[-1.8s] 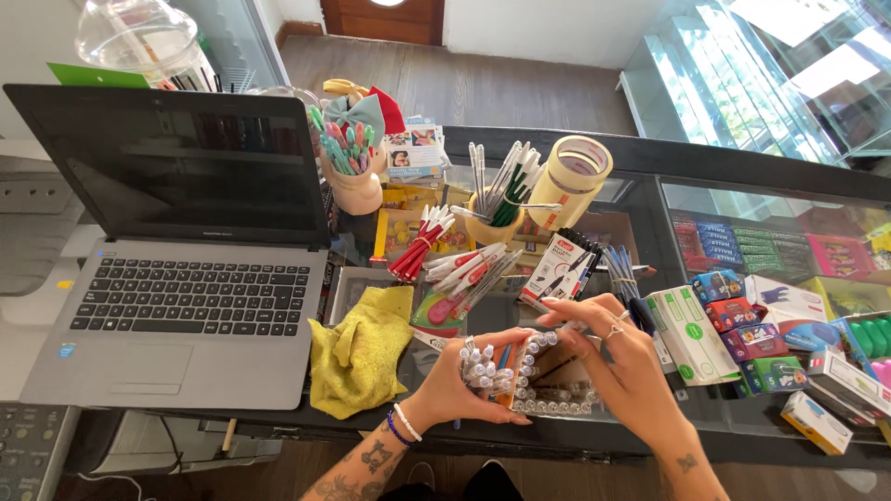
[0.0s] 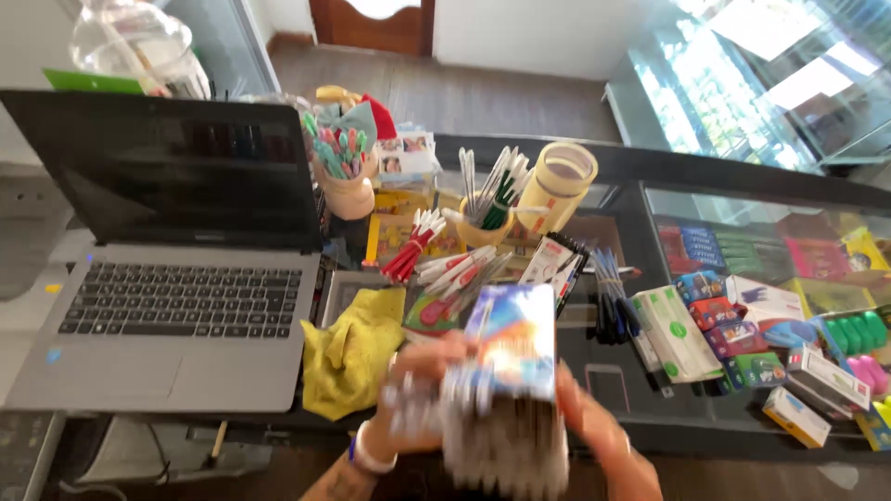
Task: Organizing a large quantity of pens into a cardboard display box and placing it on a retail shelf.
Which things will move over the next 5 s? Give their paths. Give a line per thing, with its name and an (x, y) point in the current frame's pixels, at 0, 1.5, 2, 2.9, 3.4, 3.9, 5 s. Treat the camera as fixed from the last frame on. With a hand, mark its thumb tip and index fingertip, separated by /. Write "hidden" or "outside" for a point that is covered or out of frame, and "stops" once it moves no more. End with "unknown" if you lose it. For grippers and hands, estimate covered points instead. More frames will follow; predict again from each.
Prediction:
orange and blue cardboard pen box: (508, 383) (517, 364) (518, 364) (515, 363) (515, 367) (514, 366) (507, 364)
bunch of clear pens: (415, 404) (455, 374) stops
clear ballpoint pen: hidden hidden (649, 418) (532, 344) (530, 347) hidden hidden
left hand: (469, 425)/(466, 375) (502, 395)/(493, 337) stops
right hand: (560, 440)/(564, 382) (512, 408)/(528, 370) (711, 453)/(716, 438) (545, 351)/(528, 329) (539, 357)/(533, 336) (541, 359)/(528, 323) (523, 361)/(500, 337)

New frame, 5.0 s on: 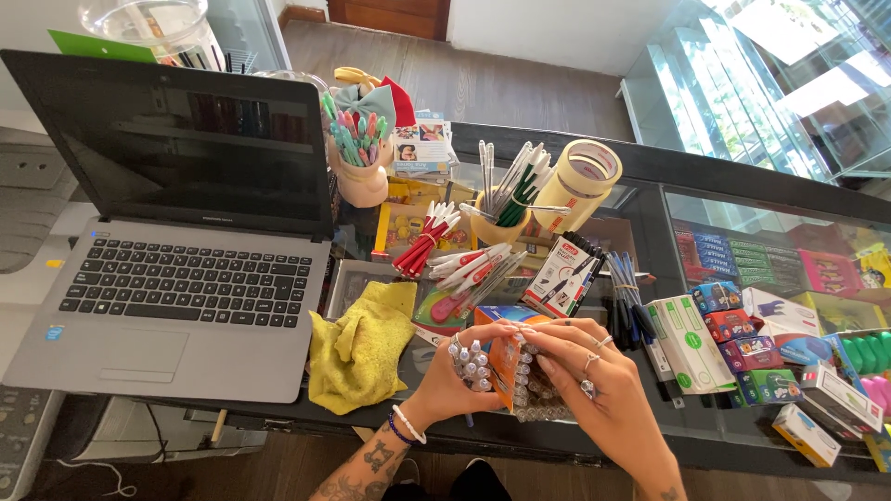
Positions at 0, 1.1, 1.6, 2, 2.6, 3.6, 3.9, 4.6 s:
orange and blue cardboard pen box: (523, 362) (524, 360) (536, 356) (540, 352) (529, 354) (531, 356) (539, 357) (539, 357)
left hand: (515, 392)/(513, 331) (514, 391)/(514, 331) (513, 387)/(512, 326) (519, 368)/(477, 305) (515, 383)/(512, 321) (518, 386)/(518, 322) (516, 384)/(515, 322) (511, 380)/(512, 315)
right hand: (544, 362)/(522, 335) (557, 344)/(534, 320) (648, 414)/(606, 411) (376, 402)/(379, 388) (555, 345)/(531, 315) (568, 310)/(554, 322) (608, 330)/(588, 346) (554, 339)/(550, 320)

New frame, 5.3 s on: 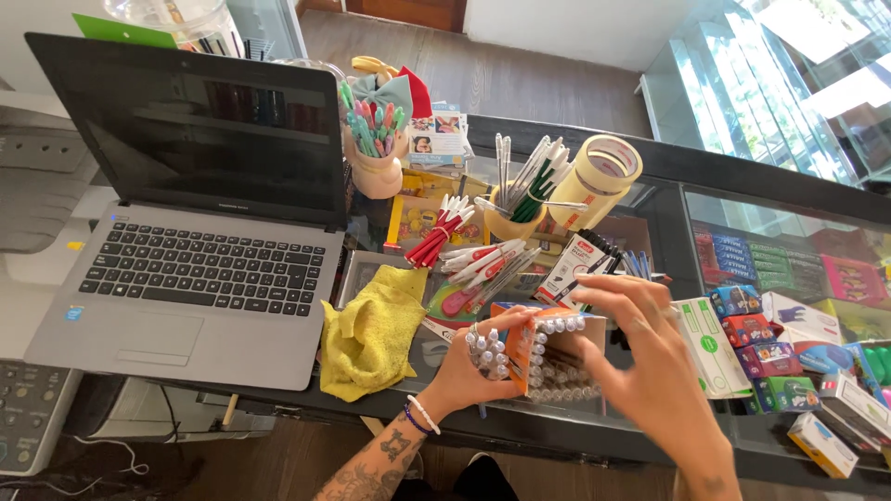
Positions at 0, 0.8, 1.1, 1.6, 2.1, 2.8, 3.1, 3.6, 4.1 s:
clear ballpoint pen: hidden (667, 358) (638, 331) (585, 313) (573, 312) hidden hidden hidden hidden
clear ballpoint pen: hidden hidden hidden hidden hidden (542, 352) (674, 335) (601, 298) (599, 301)
right hand: (573, 343)/(570, 302) (725, 385)/(738, 362) (667, 345)/(671, 320) (592, 321)/(593, 304) (578, 322)/(574, 305) (551, 363)/(561, 345) (742, 352)/(740, 319) (607, 304)/(596, 292) (611, 314)/(594, 284)

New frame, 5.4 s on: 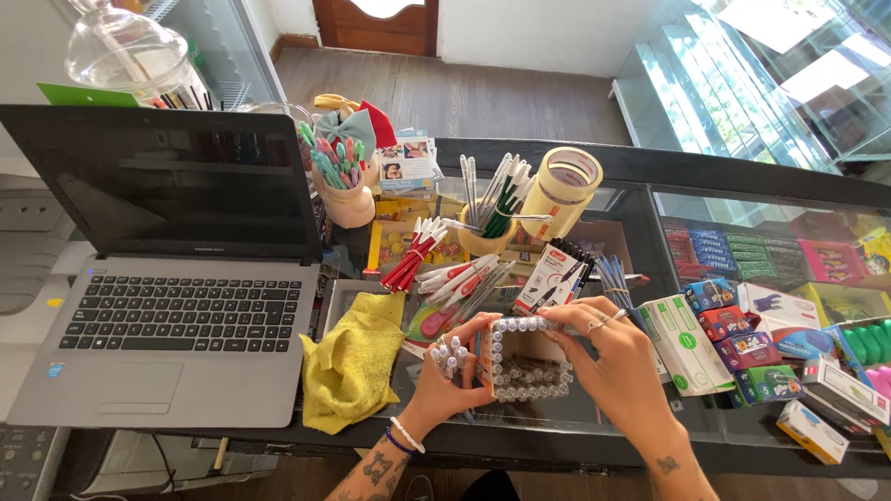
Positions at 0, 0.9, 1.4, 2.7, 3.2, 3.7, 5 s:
clear ballpoint pen: hidden hidden (495, 347) (557, 347) hidden hidden hidden
clear ballpoint pen: hidden hidden hidden hidden hidden (583, 334) (557, 339)
left hand: (497, 380)/(496, 321) (501, 386)/(495, 321) (499, 389)/(503, 326) (499, 384)/(505, 357) (499, 386)/(502, 317) stops
right hand: (551, 333)/(543, 315) (463, 371)/(472, 346) (509, 326)/(513, 327) (587, 356)/(581, 338) (513, 394)/(514, 350) (632, 348)/(627, 323) (572, 340)/(564, 334)

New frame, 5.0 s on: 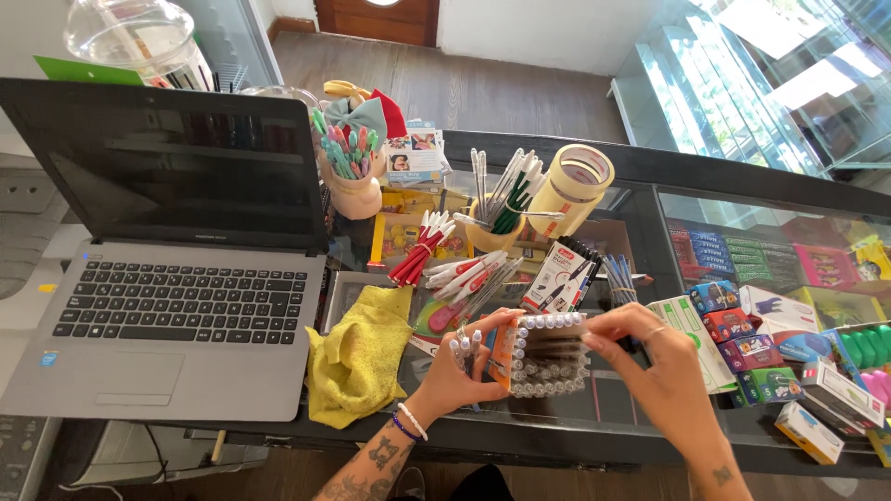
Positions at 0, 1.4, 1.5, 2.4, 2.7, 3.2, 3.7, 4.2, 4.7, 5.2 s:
orange and blue cardboard pen box: (540, 355) (541, 349) (542, 348) (541, 347) (542, 348) (543, 351) (541, 335) (535, 355) (543, 355) (544, 353)
clear ballpoint pen: hidden (655, 316) (648, 318) (583, 316) (582, 319) (581, 320) hidden hidden hidden hidden
clear ballpoint pen: hidden hidden hidden hidden hidden hidden hidden (543, 332) (642, 322) (641, 330)
right hand: (589, 341)/(581, 334) (711, 327)/(713, 312) (705, 325)/(705, 312) (590, 323)/(587, 321) (592, 323)/(588, 320) (586, 326)/(589, 325) (508, 397)/(501, 356) (569, 348)/(589, 320) (697, 338)/(725, 339) (685, 345)/(711, 342)

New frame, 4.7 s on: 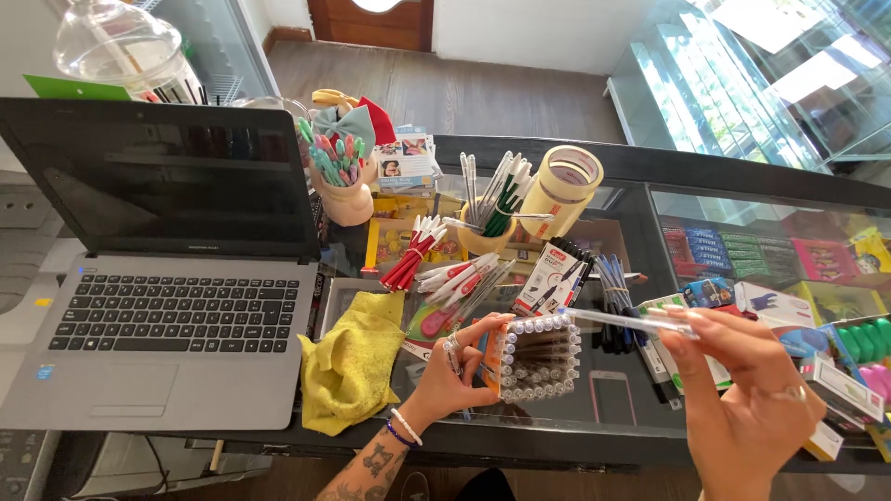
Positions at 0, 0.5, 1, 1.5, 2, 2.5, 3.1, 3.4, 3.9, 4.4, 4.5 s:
orange and blue cardboard pen box: (533, 358) (534, 355) (533, 359) (532, 358) (536, 357) (525, 324) (530, 351) (539, 363) (573, 377) (657, 479) outside
bunch of clear pens: (452, 355) (454, 353) (454, 354) (453, 353) (455, 354) (446, 332) (531, 306) hidden hidden hidden hidden
clear ballpoint pen: (626, 321) (625, 330) (585, 315) (574, 322) (571, 322) hidden hidden hidden hidden hidden hidden
left hand: (499, 389)/(510, 320) (500, 385)/(510, 319) (499, 385)/(510, 319) (498, 386)/(507, 316) (504, 382)/(506, 314) (502, 358)/(488, 290) (523, 291)/(517, 290) (569, 365)/(563, 291) (552, 444)/(520, 337) outside/(640, 457) outside
right hand: (680, 337)/(708, 337) (667, 343)/(693, 340) (586, 319)/(594, 316) (589, 324)/(583, 325) (577, 323)/(569, 323) (517, 366)/(550, 290) (508, 390)/(565, 321) (514, 395)/(579, 344) (528, 409)/(602, 370) outside/(666, 457) outside/(731, 491)

